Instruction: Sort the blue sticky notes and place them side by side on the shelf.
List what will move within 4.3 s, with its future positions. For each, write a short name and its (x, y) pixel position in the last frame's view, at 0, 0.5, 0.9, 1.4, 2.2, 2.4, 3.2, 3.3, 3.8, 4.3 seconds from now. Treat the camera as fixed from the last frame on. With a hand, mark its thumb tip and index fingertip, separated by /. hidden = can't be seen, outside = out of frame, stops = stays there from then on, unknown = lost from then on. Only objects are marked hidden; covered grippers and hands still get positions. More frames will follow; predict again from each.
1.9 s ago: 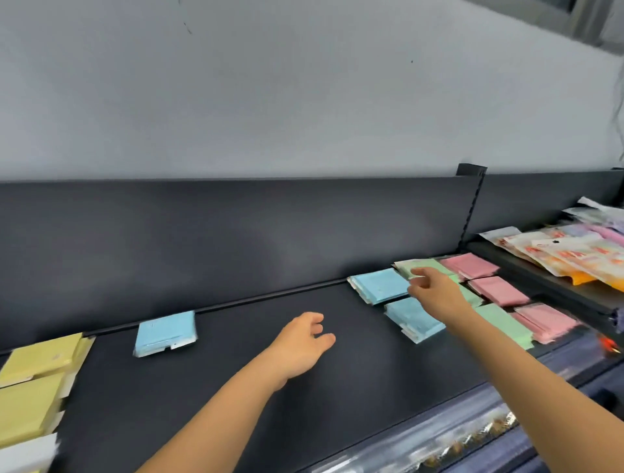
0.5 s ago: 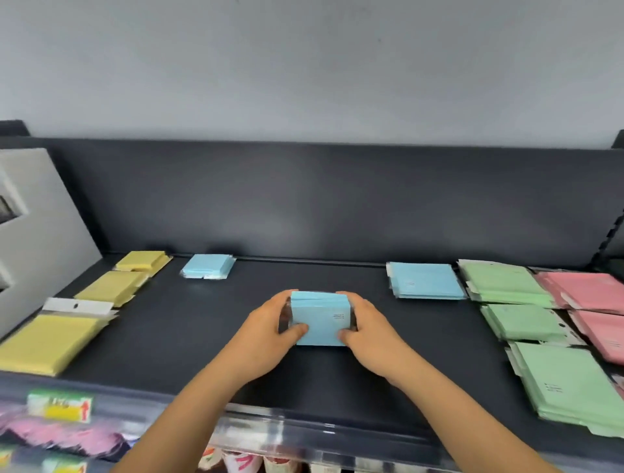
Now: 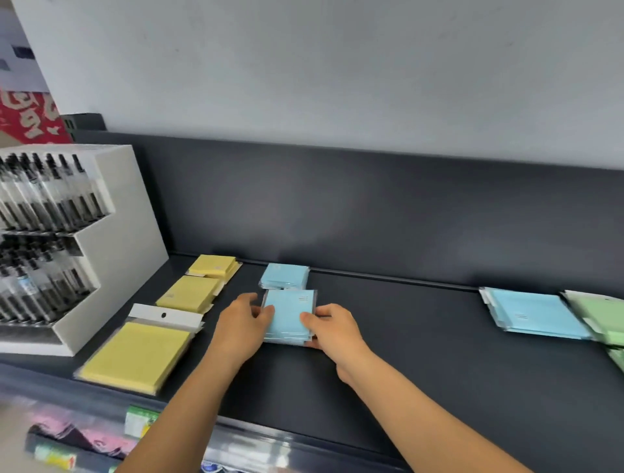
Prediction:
medium blue sticky note stack: (289, 315) (276, 311) stops
large blue sticky note stack: (536, 313) (536, 313) (536, 313) (536, 313) (530, 315) (520, 315) (498, 337) (497, 337) (393, 351) (268, 370)
left hand: (270, 302)/(255, 289) (274, 334)/(268, 289) (273, 340)/(258, 289) (475, 332)/(441, 278) (519, 331)/(501, 300) (507, 329)/(498, 307) (484, 345)/(480, 327) (481, 345)/(476, 324) (369, 353)/(365, 315) (241, 357)/(219, 318)
right hand: (303, 315)/(304, 315) (292, 316)/(284, 312) (292, 322)/(288, 319) (490, 303)/(491, 274) (533, 340)/(516, 293) (520, 327)/(527, 293) (543, 366)/(521, 311) (529, 359)/(514, 327) (421, 363)/(418, 335) (292, 364)/(299, 347)

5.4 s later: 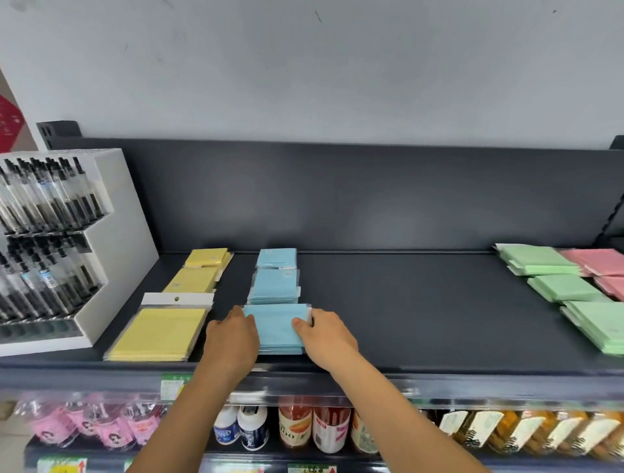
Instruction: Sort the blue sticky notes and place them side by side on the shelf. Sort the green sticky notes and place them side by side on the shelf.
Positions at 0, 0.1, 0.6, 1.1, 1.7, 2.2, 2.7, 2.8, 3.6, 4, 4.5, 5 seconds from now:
large blue sticky note stack: (276, 328) (273, 328) (262, 332) stops
small green sticky note stack: (565, 288) (565, 288) (565, 288) (561, 288) (526, 284) (439, 279) (375, 260) (370, 258) stops
medium green sticky note stack: (598, 325) (598, 325) (598, 325) (598, 325) (598, 325) (598, 325) (598, 325) (598, 325) (598, 325) (598, 325) (619, 339) (549, 298)
left hand: (244, 315)/(245, 324) (240, 316)/(235, 324) (463, 286)/(446, 263) (557, 286)/(525, 280) (528, 284)/(518, 279) (438, 284)/(445, 264) (367, 254)/(356, 250) (360, 252)/(351, 250) (375, 240)/(358, 231) (580, 296)/(550, 271) outside/(586, 302) (529, 309)/(536, 265)
right hand: (295, 313)/(301, 320) (292, 311)/(301, 316) (482, 269)/(475, 246) (586, 278)/(581, 271) (546, 289)/(567, 289) (447, 289)/(442, 276) (383, 261)/(381, 253) (382, 261)/(385, 248) (428, 254)/(425, 254) (568, 313)/(540, 278) outside/(582, 312) (557, 298)/(555, 254)

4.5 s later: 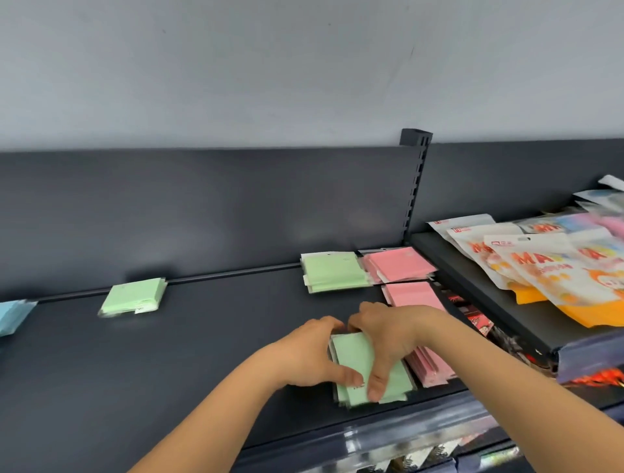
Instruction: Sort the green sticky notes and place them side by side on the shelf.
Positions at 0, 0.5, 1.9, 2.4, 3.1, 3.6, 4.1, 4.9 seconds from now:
medium green sticky note stack: (369, 368) (292, 335) (131, 347) (107, 344) stops
left hand: (363, 379)/(350, 324) (279, 349)/(275, 297) (103, 360)/(96, 321) (89, 345)/(95, 341) (97, 347)/(95, 327) (191, 315)/(163, 273) (320, 271)/(306, 287) (319, 273)/(314, 266)
right hand: (370, 398)/(349, 335) (297, 336)/(294, 281) (144, 356)/(165, 308) (99, 366)/(107, 329) (102, 362)/(104, 325) (258, 292)/(267, 253) (342, 257)/(352, 233) (331, 271)/(338, 238)

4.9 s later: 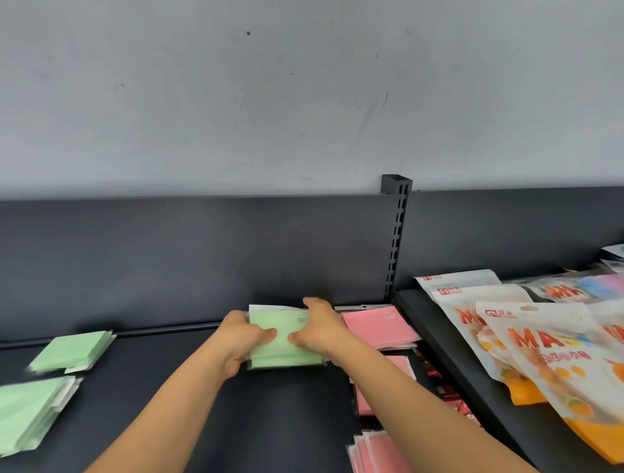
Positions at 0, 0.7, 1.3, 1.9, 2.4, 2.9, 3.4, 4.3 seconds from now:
large green sticky note stack: (285, 337) (218, 389) (192, 446) (204, 442) (206, 436) (98, 416) outside outside
left hand: (275, 337)/(273, 326) (199, 408)/(191, 374) (170, 469)/(152, 431) outside/(158, 426) outside/(152, 434) (34, 456)/(38, 421) outside outside
right hand: (289, 335)/(306, 294) (235, 391)/(240, 365) (213, 463)/(211, 414) outside/(231, 409) (224, 464)/(227, 429) (110, 436)/(94, 413) outside/(25, 421) outside

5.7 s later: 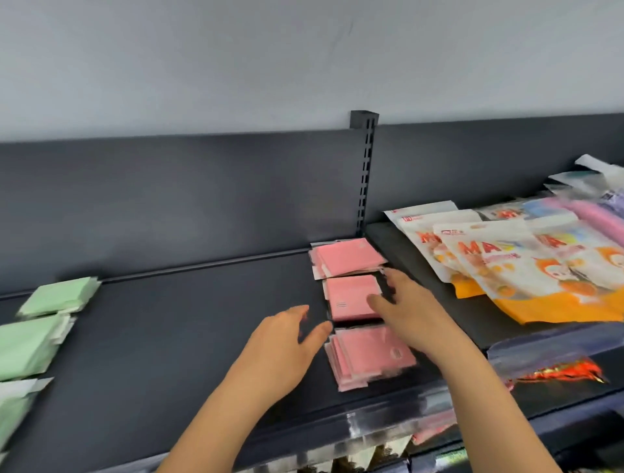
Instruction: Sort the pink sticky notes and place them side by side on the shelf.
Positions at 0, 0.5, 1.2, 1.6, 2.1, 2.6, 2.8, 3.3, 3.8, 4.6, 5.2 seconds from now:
small pink sticky note stack: (371, 354) (364, 363) (231, 314) (186, 268) (188, 270) (182, 274) stops
medium pink sticky note stack: (352, 296) (352, 296) (352, 296) (352, 296) (352, 296) (352, 296) (352, 296) (354, 297) (348, 307) (220, 310) (172, 322)
left hand: (332, 322)/(313, 295) (367, 374)/(350, 313) (215, 319)/(204, 289) (166, 268)/(173, 268) (189, 274)/(175, 266) (169, 286)/(157, 263) (174, 267)/(140, 233) (348, 306)/(337, 289) (326, 333)/(326, 297) (204, 308)/(213, 303) (145, 314)/(145, 331)
right hand: (368, 293)/(376, 266) (359, 359)/(366, 309) (254, 320)/(234, 295) (199, 257)/(192, 260) (190, 279)/(202, 261) (197, 286)/(196, 263) (203, 276)/(221, 236) (358, 295)/(366, 262) (368, 321)/(359, 291) (240, 315)/(228, 302) (202, 311)/(190, 319)

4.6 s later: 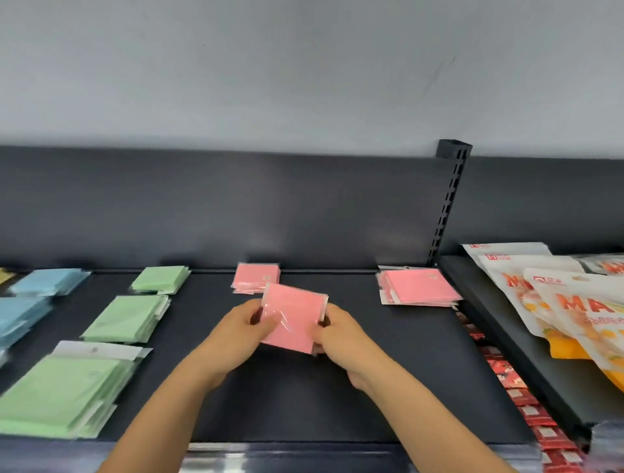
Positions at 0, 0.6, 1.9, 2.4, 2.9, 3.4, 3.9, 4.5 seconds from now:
medium pink sticky note stack: (292, 318) (246, 320) stops
large pink sticky note stack: (419, 287) (419, 287) (408, 283) (387, 288) (370, 318) (357, 334) (218, 375) (222, 392)
left hand: (280, 314)/(286, 311) (225, 309)/(221, 323) (403, 291)/(389, 277) (368, 299)/(373, 274) (348, 324)/(333, 290) (325, 345)/(328, 311) (202, 369)/(209, 355) (198, 370)/(190, 390)
right hand: (309, 327)/(299, 312) (273, 315)/(262, 321) (408, 286)/(411, 271) (394, 306)/(411, 266) (390, 345)/(382, 305) (378, 355)/(373, 322) (250, 372)/(253, 338) (253, 376)/(259, 367)

